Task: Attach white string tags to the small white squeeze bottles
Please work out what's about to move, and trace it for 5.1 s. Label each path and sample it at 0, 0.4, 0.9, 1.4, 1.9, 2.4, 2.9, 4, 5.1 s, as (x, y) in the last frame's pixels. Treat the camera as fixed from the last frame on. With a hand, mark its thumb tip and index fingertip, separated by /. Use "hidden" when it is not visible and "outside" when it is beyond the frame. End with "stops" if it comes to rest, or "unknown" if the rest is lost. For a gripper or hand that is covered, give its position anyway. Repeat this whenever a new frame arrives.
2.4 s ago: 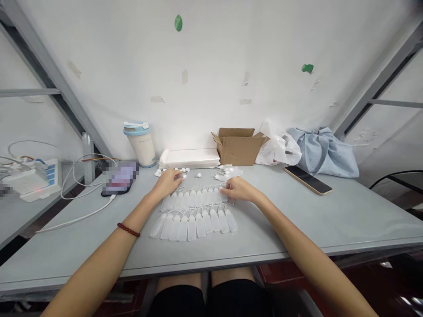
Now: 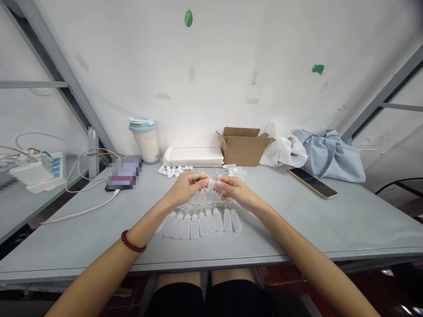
small white squeeze bottle: (217, 188) (217, 189) (218, 188) (213, 186) (213, 182) (213, 182) (211, 182) (224, 179) (225, 177)
small white bottle cap: (210, 182) (211, 185) (212, 183) (208, 183) (208, 180) (207, 180) (206, 179) (219, 176) (221, 176)
left hand: (210, 180)/(213, 185) (213, 185)/(217, 189) (213, 184)/(214, 189) (212, 179)/(205, 190) (210, 177)/(208, 186) (209, 177)/(204, 188) (208, 178)/(205, 180) (188, 174)/(196, 172) (198, 172)/(200, 170)
right hand: (216, 182)/(214, 190) (217, 180)/(217, 181) (217, 179)/(218, 181) (216, 179)/(217, 181) (216, 176)/(220, 188) (213, 185)/(213, 182) (214, 181)/(217, 193) (231, 172)/(229, 169) (221, 190)/(224, 194)

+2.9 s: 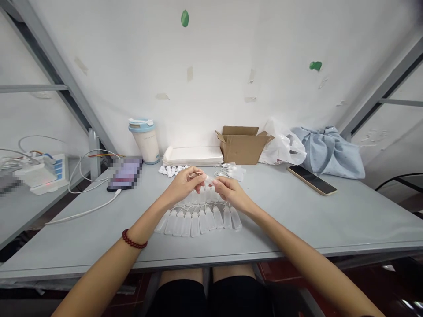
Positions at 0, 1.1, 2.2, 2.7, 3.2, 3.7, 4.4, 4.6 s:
small white squeeze bottle: (211, 181) (224, 178) (224, 176) (224, 176) hidden hidden hidden hidden
small white squeeze bottle: hidden (220, 195) (220, 194) (222, 195) (220, 178) stops
small white bottle cap: (206, 179) (219, 175) (220, 175) (220, 175) hidden hidden hidden hidden
small white bottle cap: hidden (201, 172) (201, 172) (202, 172) (208, 169) (208, 175) stops
left hand: (207, 177)/(204, 180) (188, 174)/(195, 171) (198, 171)/(200, 169) (199, 174)/(202, 171) (209, 173)/(209, 172) (211, 175)/(208, 175) (213, 175)/(212, 178) (214, 179)/(214, 177)
right hand: (213, 180)/(217, 192) (230, 171)/(228, 168) (220, 189)/(224, 193) (225, 190)/(230, 192) (218, 178)/(217, 179) (216, 178)/(214, 184) (218, 175)/(222, 178) (219, 175)/(223, 179)

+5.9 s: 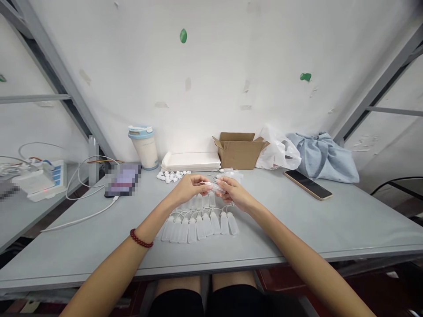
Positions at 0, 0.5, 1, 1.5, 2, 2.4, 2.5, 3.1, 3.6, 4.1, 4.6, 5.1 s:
left hand: (215, 187)/(212, 186) (212, 184)/(209, 184) (212, 183)/(210, 189) (214, 188)/(210, 188) (213, 185)/(206, 195) (212, 183)/(205, 194) (212, 184)/(208, 192) (211, 186)/(204, 198) (178, 179)/(178, 180) (178, 181)/(175, 183) (194, 182)/(188, 185) (202, 190)/(195, 187)
right hand: (216, 179)/(220, 186) (215, 181)/(216, 186) (216, 178)/(224, 190) (217, 177)/(228, 188) (217, 178)/(222, 191) (215, 181)/(219, 191) (215, 181)/(222, 191) (214, 183)/(221, 191) (217, 181)/(214, 177) (219, 184)/(216, 180) (213, 193)/(215, 196) (213, 197)/(216, 197)

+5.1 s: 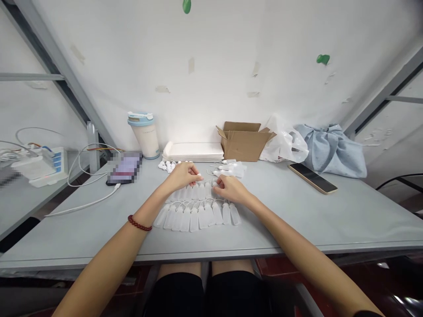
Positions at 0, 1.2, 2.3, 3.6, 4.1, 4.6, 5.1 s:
small white squeeze bottle: (215, 190) (223, 181) (220, 182) (217, 176) stops
small white bottle cap: (200, 176) (210, 175) (213, 178) (211, 174) stops
left hand: (205, 180)/(198, 177) (212, 177)/(212, 176) (216, 180)/(213, 179) (213, 173)/(208, 185) (216, 172)/(212, 183) (216, 175)/(212, 185) (215, 176)/(212, 188)
right hand: (216, 188)/(218, 187) (222, 174)/(219, 183) (219, 171)/(219, 176) (219, 176)/(219, 176) (220, 171)/(218, 174) (221, 171)/(219, 179) (219, 171)/(223, 181)

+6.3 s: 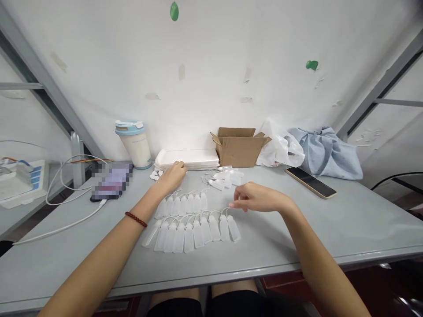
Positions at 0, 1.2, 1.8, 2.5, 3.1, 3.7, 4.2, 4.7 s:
small white squeeze bottle: (233, 229) (220, 186) (220, 192) (218, 185) (216, 185) (217, 181) (222, 177) (228, 173)
small white bottle cap: hidden (206, 181) (209, 188) (212, 183) (210, 183) (209, 180) (215, 176) (221, 169)
left hand: (183, 172)/(186, 174) (209, 183)/(205, 185) (212, 189)/(215, 192) (212, 183)/(210, 194) (212, 181)/(209, 194) (212, 178)/(209, 185) (216, 167)/(214, 173) (223, 169)/(221, 172)
right hand: (232, 206)/(239, 209) (220, 191)/(225, 196) (217, 195)/(218, 203) (219, 177)/(220, 181) (219, 176)/(221, 180) (222, 177)/(221, 173) (229, 168)/(234, 179) (233, 164)/(233, 173)

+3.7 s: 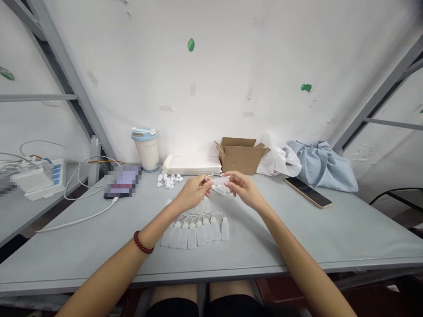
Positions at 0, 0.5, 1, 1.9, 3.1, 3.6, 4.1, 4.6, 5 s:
small white squeeze bottle: (220, 185) (224, 182) (229, 179) (229, 179) (221, 190) hidden hidden hidden hidden
small white squeeze bottle: (225, 229) (225, 229) (225, 229) (225, 229) (226, 228) (224, 212) (221, 201) (219, 194) (218, 193)
small white bottle cap: (213, 184) (218, 181) (223, 175) (219, 176) (215, 187) hidden hidden hidden hidden
small white bottle cap: hidden hidden hidden hidden (202, 182) (214, 194) (216, 189) (215, 186) (212, 186)
left hand: (215, 182)/(212, 189) (220, 173)/(217, 178) (225, 175)/(224, 178) (219, 174)/(217, 175) (206, 183)/(202, 184) (215, 196)/(216, 200) (215, 193)/(219, 193) (216, 186)/(216, 188) (212, 186)/(209, 184)
right hand: (224, 182)/(224, 179) (231, 174)/(235, 184) (234, 171)/(234, 179) (240, 172)/(240, 173) (222, 233)/(238, 237) (222, 213)/(231, 219) (220, 201)/(224, 208) (216, 197)/(214, 199) (215, 196)/(212, 186)

